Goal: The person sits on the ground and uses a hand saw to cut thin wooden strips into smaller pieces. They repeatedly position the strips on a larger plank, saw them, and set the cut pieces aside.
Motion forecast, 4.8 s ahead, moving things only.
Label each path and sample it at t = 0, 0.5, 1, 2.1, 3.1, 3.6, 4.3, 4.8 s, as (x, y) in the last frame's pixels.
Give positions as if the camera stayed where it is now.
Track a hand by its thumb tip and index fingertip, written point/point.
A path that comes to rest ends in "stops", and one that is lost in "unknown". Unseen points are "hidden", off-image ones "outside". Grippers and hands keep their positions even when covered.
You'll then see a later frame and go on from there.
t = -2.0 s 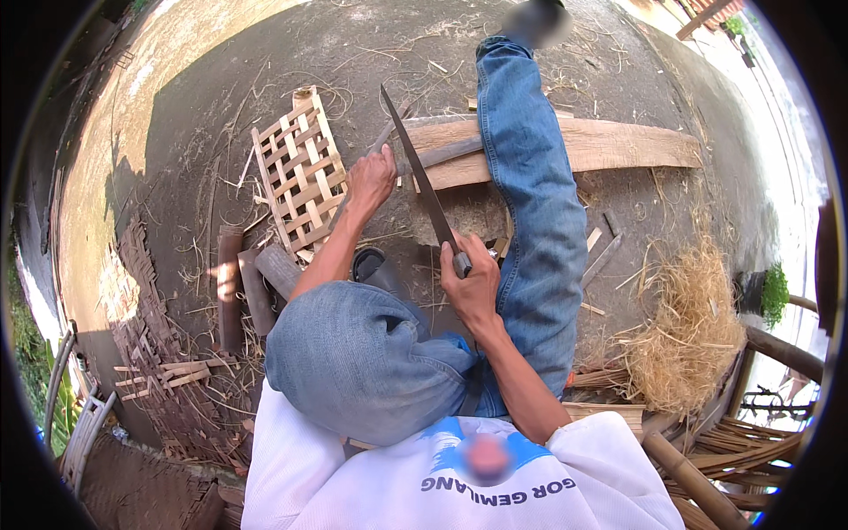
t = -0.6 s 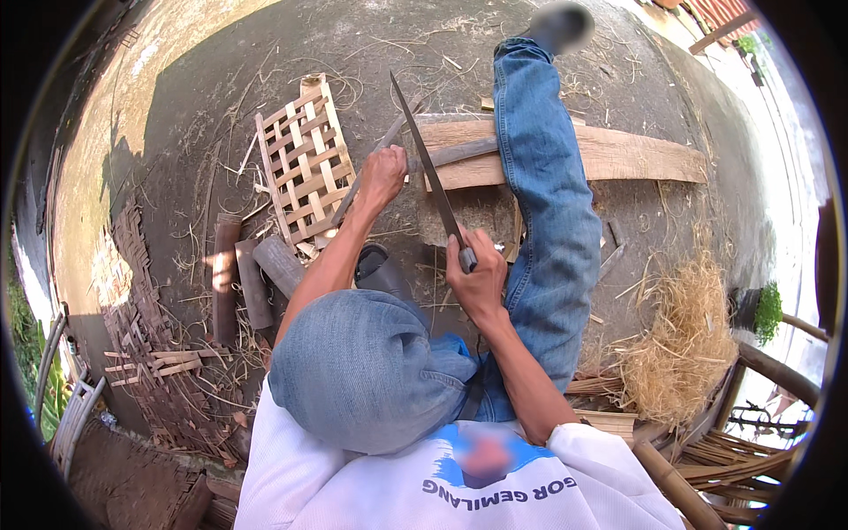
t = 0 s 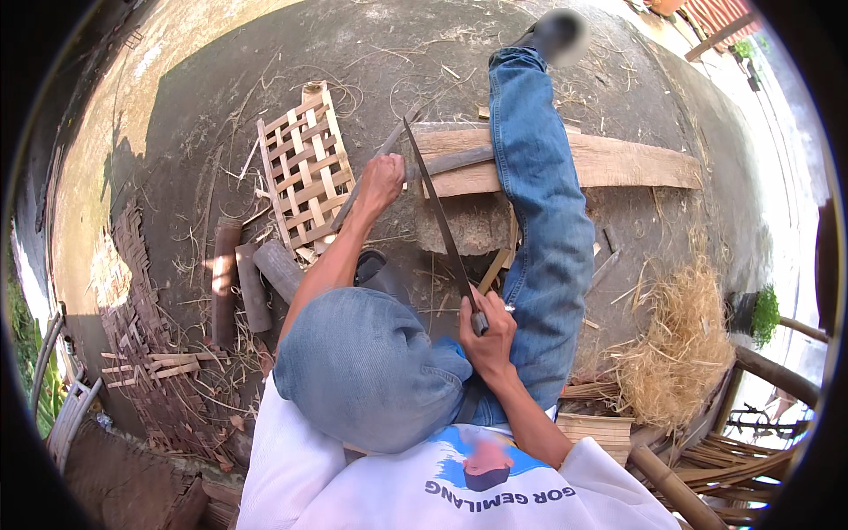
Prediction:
hand saw: (444, 232) (453, 223) (437, 182) (665, 288) (631, 302) (613, 308) stops
flat dark bamboo strip: (458, 160) (471, 161) (467, 161) (465, 159) (472, 215) (479, 215) stops
left hand: (401, 161)/(398, 169) (405, 163)/(401, 167) (406, 162)/(403, 182) (443, 172)/(438, 155) (424, 221)/(423, 203) (428, 220)/(428, 201) (414, 153)/(414, 161) (428, 110)/(425, 117)
right hand: (466, 295)/(468, 274) (466, 283)/(468, 264) (453, 245)/(456, 227) (652, 333)/(650, 334) (567, 367)/(577, 358) (684, 349)/(683, 344) (569, 207)/(553, 207) (566, 155)/(548, 159)

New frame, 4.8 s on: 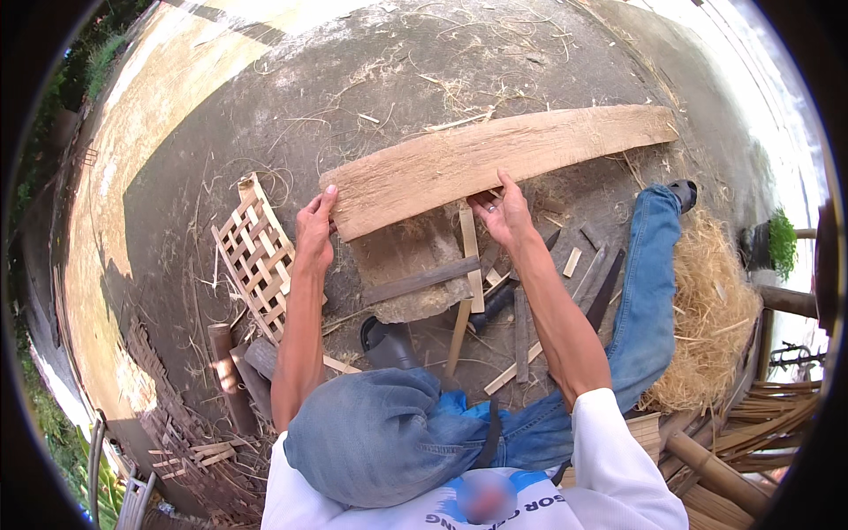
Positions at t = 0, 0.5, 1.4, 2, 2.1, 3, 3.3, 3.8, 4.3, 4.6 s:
large wooden plank: (497, 152) (502, 109) stops
flat dark bamboo strip: (420, 281) (420, 281) (528, 260) (558, 329) (528, 320) stops
grey bamboo strip: (587, 276) (587, 276) (587, 276) (587, 276) (587, 276) (541, 273) (527, 275) (420, 262) (421, 261) (427, 258)
pale bamboo strip: (458, 337) (458, 337) (458, 337) (458, 337) (458, 337) (458, 337) (436, 337) (359, 237) (429, 266) (417, 269)
long thin dark bamboo stick: (319, 235) (319, 235) (297, 219) (280, 228) (280, 252) (313, 287) stops
left hand: (333, 187)/(339, 190) (314, 139)/(317, 142) (291, 253)/(280, 237) (270, 274)/(262, 275) (273, 293)/(267, 294) (448, 346)/(444, 338) (431, 335)/(428, 341) (344, 260)/(344, 241) (400, 287)/(396, 269) (356, 303)/(356, 296)
right hand: (499, 168)/(484, 175) (479, 124)/(474, 142) (563, 231)/(558, 230) (564, 268)/(562, 265) (557, 269)/(561, 264) (544, 267)/(541, 270) (523, 270)/(522, 271) (420, 265)/(422, 275) (471, 248)/(468, 255) (459, 252)/(456, 258)

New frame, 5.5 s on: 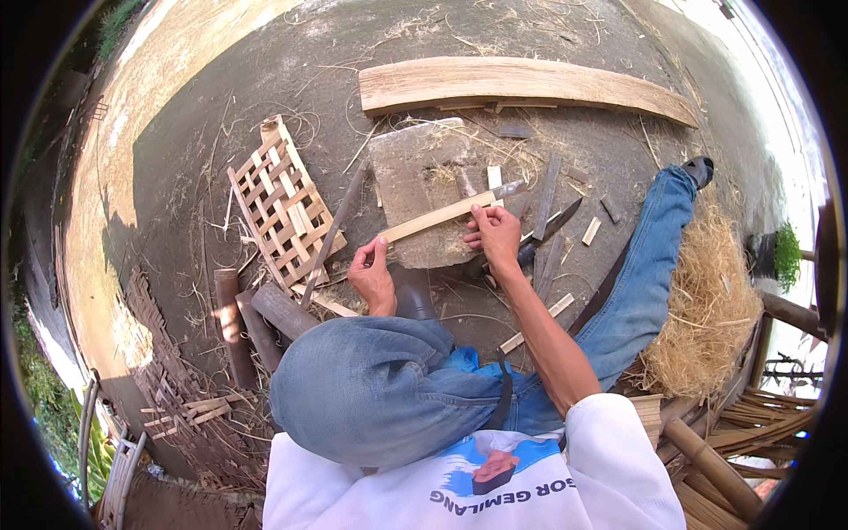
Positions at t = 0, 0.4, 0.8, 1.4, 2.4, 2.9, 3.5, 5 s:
hand saw: (603, 289) (603, 289) (603, 289) (603, 289) (601, 295) (601, 294) (600, 265) (607, 260)
left hand: (380, 241)/(379, 240) (383, 240)/(383, 242) (380, 239)/(370, 235) (440, 210)/(441, 195) (454, 214)/(445, 198) (454, 214)/(440, 202) (454, 211)/(440, 203) (464, 216)/(448, 206)
right hand: (475, 208)/(475, 217) (443, 240)/(435, 221) (444, 240)/(433, 220) (441, 246)/(436, 223) (573, 341)/(545, 337) (569, 332)/(551, 333) (550, 294)/(567, 298) (610, 286)/(608, 283)

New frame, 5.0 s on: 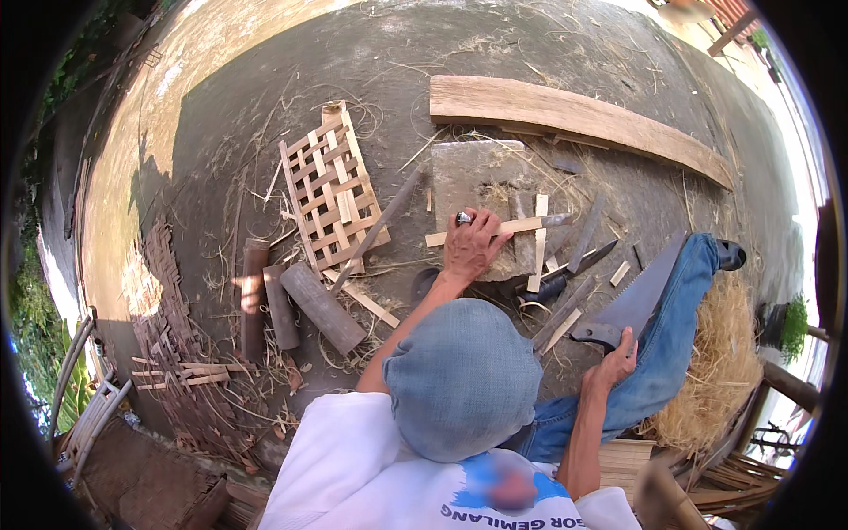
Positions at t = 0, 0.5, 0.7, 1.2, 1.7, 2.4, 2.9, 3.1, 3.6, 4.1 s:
hand saw: (633, 302) (569, 267) (560, 263) (556, 255) (553, 249) (559, 224) (628, 277) (634, 271) (598, 262) (576, 257)
grey bamboo strip: (509, 228) (510, 225) (509, 226) (511, 225) (510, 225) (510, 221) (517, 181) (542, 124) (500, 210) (498, 212)
pale bamboo strip: (484, 232) (483, 229) (481, 230) (485, 229) (483, 228) (484, 227) (480, 184) (496, 113) (478, 211) (478, 218)
left hand: (510, 235)/(496, 224) (506, 236)/(513, 217) (503, 236)/(510, 217) (503, 234)/(510, 217) (503, 234)/(510, 217) (504, 233)/(511, 216) (502, 193)/(515, 174) (520, 133)/(539, 115) (496, 219)/(506, 203) (512, 205)/(501, 203)
right hand: (630, 327)/(628, 325) (580, 318)/(583, 308) (565, 327)/(573, 311) (556, 324)/(562, 306) (552, 317)/(558, 299) (556, 282)/(561, 272) (618, 321)/(617, 319) (624, 311)/(618, 312) (582, 308)/(588, 299) (557, 313)/(572, 301)

